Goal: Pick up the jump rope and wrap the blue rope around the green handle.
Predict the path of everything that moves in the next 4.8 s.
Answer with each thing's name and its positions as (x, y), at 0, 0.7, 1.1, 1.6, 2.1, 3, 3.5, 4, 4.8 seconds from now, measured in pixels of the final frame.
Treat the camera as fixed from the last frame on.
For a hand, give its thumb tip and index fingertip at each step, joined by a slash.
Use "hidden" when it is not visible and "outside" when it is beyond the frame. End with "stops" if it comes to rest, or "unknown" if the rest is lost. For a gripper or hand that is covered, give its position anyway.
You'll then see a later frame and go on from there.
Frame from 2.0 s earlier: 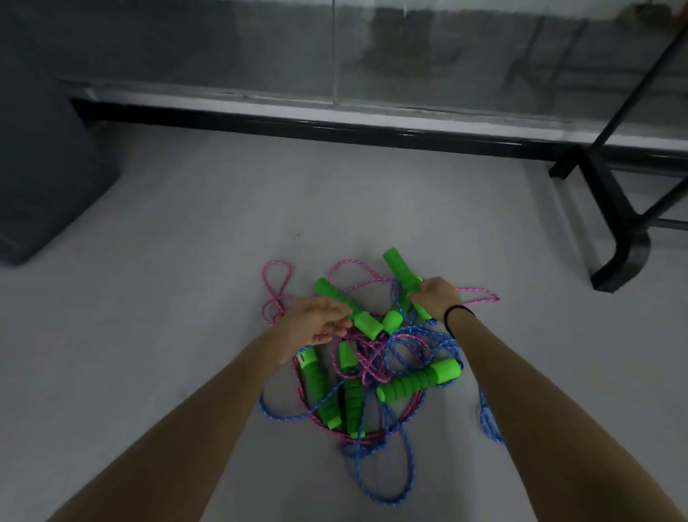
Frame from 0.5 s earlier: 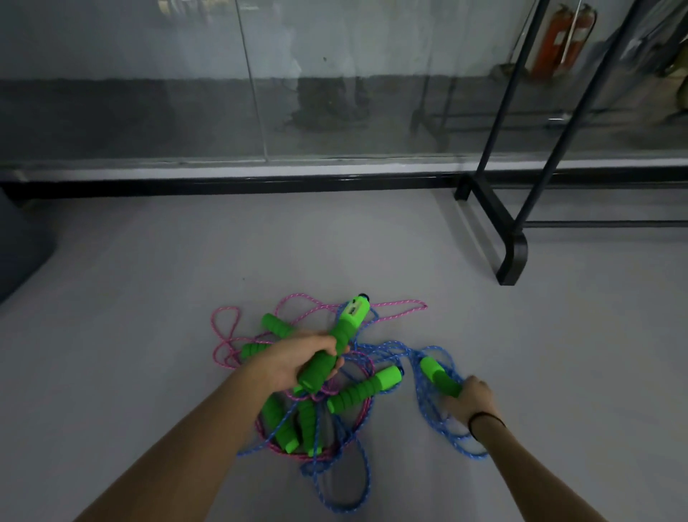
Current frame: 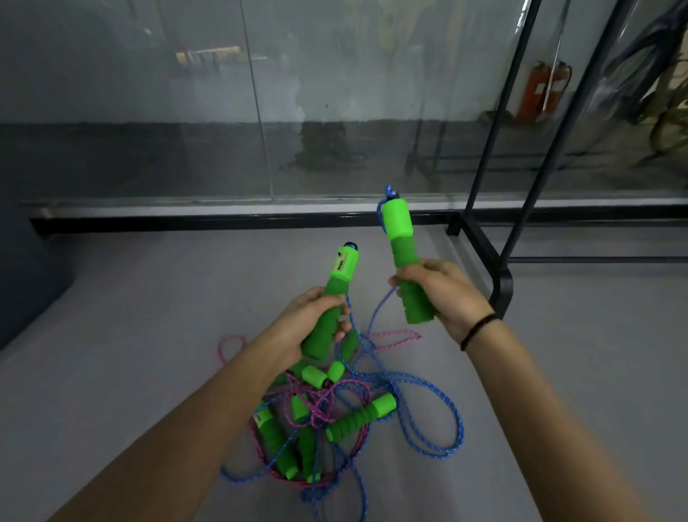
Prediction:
blue jump rope with green handles: (371, 285) (323, 167) hidden hidden hidden hidden hidden hidden hidden
left hand: (345, 299)/(342, 298) (335, 152)/(343, 178) unknown
right hand: (393, 269)/(393, 270) (328, 171)/(352, 161) unknown

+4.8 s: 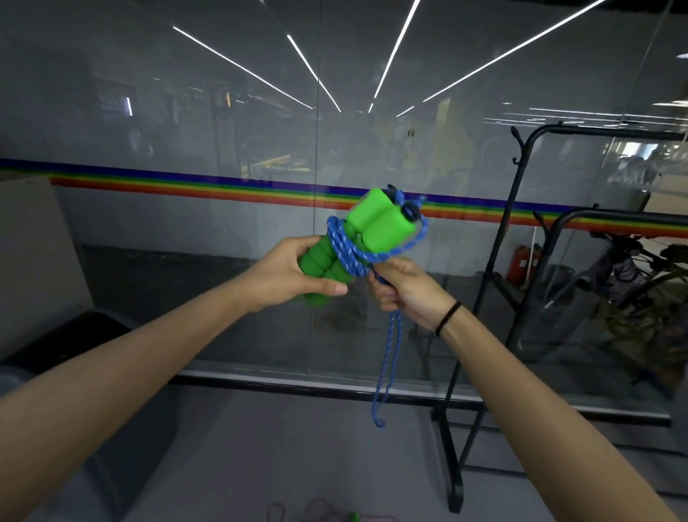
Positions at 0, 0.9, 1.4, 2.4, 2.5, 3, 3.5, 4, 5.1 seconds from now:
blue jump rope with green handles: (354, 244) (364, 323) (342, 271) (322, 290) (326, 325) (362, 272) (338, 265) (338, 256) (350, 273)
left hand: (343, 295)/(351, 263) (332, 340)/(344, 322) (329, 302)/(314, 277) (302, 317)/(296, 290) (291, 337)/(303, 308) (355, 313)/(357, 288) (359, 290)/(341, 276) (348, 278)/(358, 272) (374, 296)/(358, 260)
right hand: (368, 259)/(369, 281) (348, 286)/(352, 303) (352, 297)/(364, 319) (347, 311)/(357, 323) (339, 309)/(353, 318) (353, 275)/(353, 288) (359, 276)/(364, 284) (363, 254)/(364, 248) (360, 284)/(371, 272)

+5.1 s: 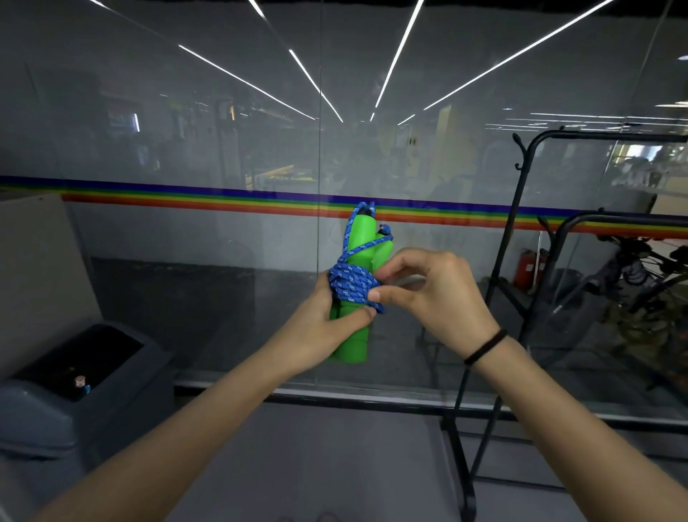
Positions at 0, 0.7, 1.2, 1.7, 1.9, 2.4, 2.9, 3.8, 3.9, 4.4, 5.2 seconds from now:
blue jump rope with green handles: (355, 283) (348, 305) (348, 314) (339, 309) (342, 317) (334, 321) (304, 313) (395, 343) (408, 335) (504, 284) (525, 274)
left hand: (380, 306)/(362, 269) (364, 326)/(348, 296) (367, 338)/(368, 317) (355, 321)/(361, 330) (365, 357)/(367, 347) (329, 367)/(347, 351) (295, 361)/(306, 343) (407, 316)/(403, 308) (423, 307)/(421, 301) (511, 262)/(510, 258) (536, 258)/(539, 254)
right hand: (365, 295)/(375, 282) (355, 315)/(367, 310) (365, 315)/(374, 315) (361, 304)/(350, 296) (354, 326)/(359, 316) (367, 292)/(364, 298) (371, 283)/(366, 287) (407, 298)/(403, 292) (427, 293)/(422, 289) (518, 258)/(520, 251) (553, 251)/(549, 251)

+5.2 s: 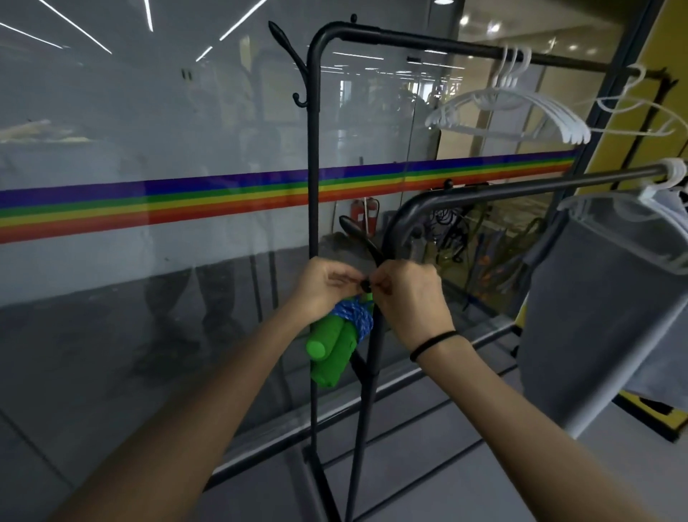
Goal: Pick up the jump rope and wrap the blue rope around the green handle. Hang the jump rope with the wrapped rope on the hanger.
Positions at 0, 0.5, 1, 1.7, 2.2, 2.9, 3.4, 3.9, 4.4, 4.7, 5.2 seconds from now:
blue jump rope with green handles: (344, 328) (344, 389) stops
left hand: (357, 291)/(360, 278) (289, 351)/(296, 345) outside outside outside outside outside outside outside unknown
right hand: (383, 281)/(376, 280) (314, 350)/(312, 353) outside outside outside outside outside outside outside unknown

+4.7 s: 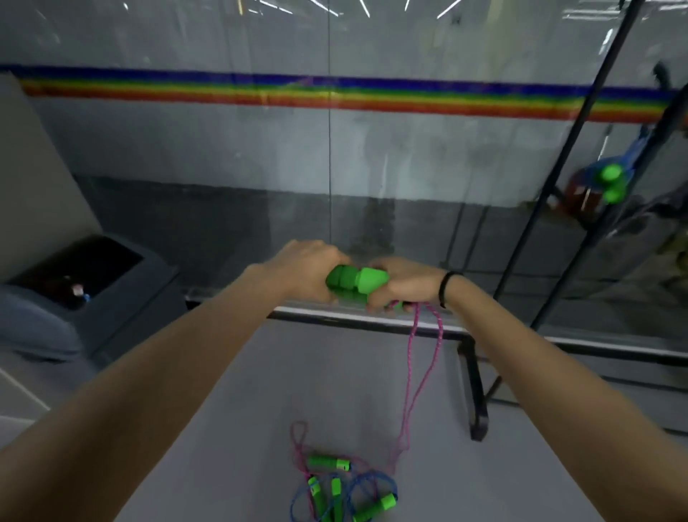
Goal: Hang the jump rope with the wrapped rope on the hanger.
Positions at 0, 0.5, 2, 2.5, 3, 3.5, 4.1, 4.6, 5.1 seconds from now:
pink jump rope with green handles: (357, 282) (329, 186) (360, 212) (379, 108) (373, 186) (393, 128) (375, 196) (395, 125) (366, 208)
left hand: (341, 292)/(352, 275) (337, 212)/(336, 205) (324, 220)/(336, 193) (370, 142)/(364, 129) (341, 198)/(349, 169) (377, 170)/(390, 141) (345, 213)/(346, 183) (397, 159)/(376, 143) (335, 211)/(343, 184)
right hand: (368, 311)/(365, 296) (442, 184)/(422, 216) (367, 208)/(383, 213) (398, 136)/(395, 167) (373, 163)/(396, 187) (399, 115)/(402, 113) (372, 186)/(394, 194) (403, 143)/(414, 152) (365, 209)/(387, 218)

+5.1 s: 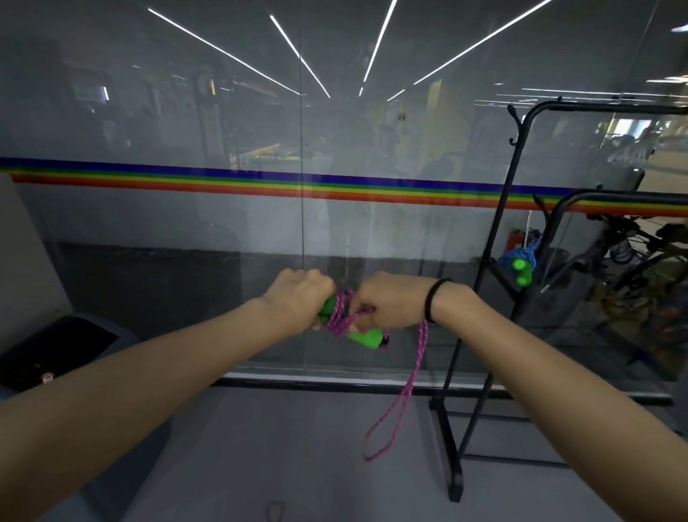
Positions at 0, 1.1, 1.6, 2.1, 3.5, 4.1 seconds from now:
pink jump rope with green handles: (344, 314) (335, 297) (349, 285) (327, 292) (309, 252) (333, 254)
left hand: (322, 321)/(327, 299) (321, 314)/(316, 282) (349, 325)/(347, 300) (327, 322)/(298, 300) (314, 282)/(311, 285) (350, 287)/(349, 286)
right hand: (345, 326)/(361, 329) (336, 314)/(348, 314) (351, 267)/(345, 269) (340, 314)/(343, 309) (357, 272)/(374, 299) (365, 253)/(352, 248)

